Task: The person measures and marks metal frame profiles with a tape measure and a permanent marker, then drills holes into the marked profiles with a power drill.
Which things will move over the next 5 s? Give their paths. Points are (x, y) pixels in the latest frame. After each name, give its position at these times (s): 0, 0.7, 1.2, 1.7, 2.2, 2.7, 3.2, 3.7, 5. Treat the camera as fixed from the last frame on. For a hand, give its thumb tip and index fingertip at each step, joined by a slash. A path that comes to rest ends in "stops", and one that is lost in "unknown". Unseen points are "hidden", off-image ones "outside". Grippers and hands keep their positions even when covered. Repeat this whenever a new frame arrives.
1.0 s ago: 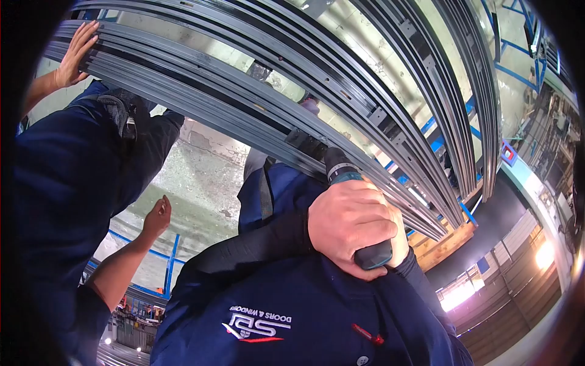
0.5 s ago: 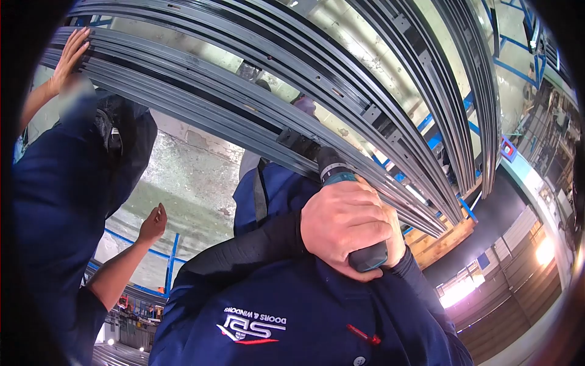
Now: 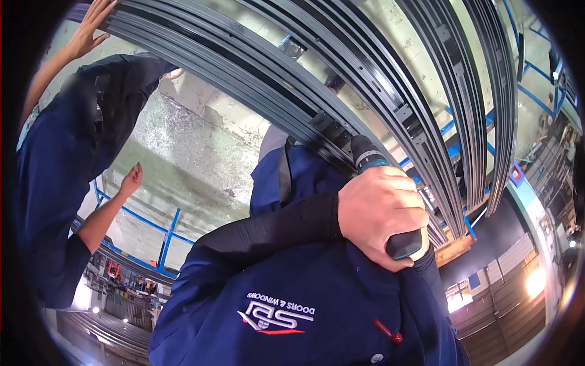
teal cordless power drill: (386, 197) (386, 199) (386, 199) (383, 199) (384, 200) (384, 199) (383, 195) (382, 194) (405, 275)
left hand: (409, 254)/(420, 223) (408, 254)/(422, 223) (409, 254)/(422, 224) (407, 255)/(421, 224) (407, 254)/(420, 225) (406, 254)/(420, 225) (408, 247)/(417, 217) (408, 248)/(418, 217) (397, 303)/(427, 268)
right hand: (377, 227)/(379, 199) (375, 216)/(386, 175) (376, 220)/(387, 175) (377, 218)/(382, 188) (383, 211)/(388, 171) (382, 212)/(391, 165) (388, 204)/(392, 162) (386, 208)/(394, 158) (394, 275)/(405, 250)

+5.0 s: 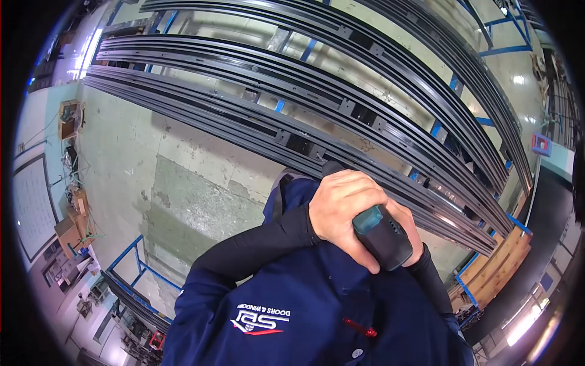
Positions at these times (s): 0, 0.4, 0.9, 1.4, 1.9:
teal cordless power drill: (370, 224) (401, 179) (394, 200) (376, 202) (352, 209)
left hand: (372, 262)/(381, 195) (322, 74)/(352, 93) (336, 77)/(360, 104) (315, 87)/(338, 111) (324, 128)/(325, 148)
right hand: (366, 234)/(365, 200) (378, 195)/(388, 179) (366, 239)/(342, 231) (371, 213)/(383, 178) (367, 208)/(363, 183)

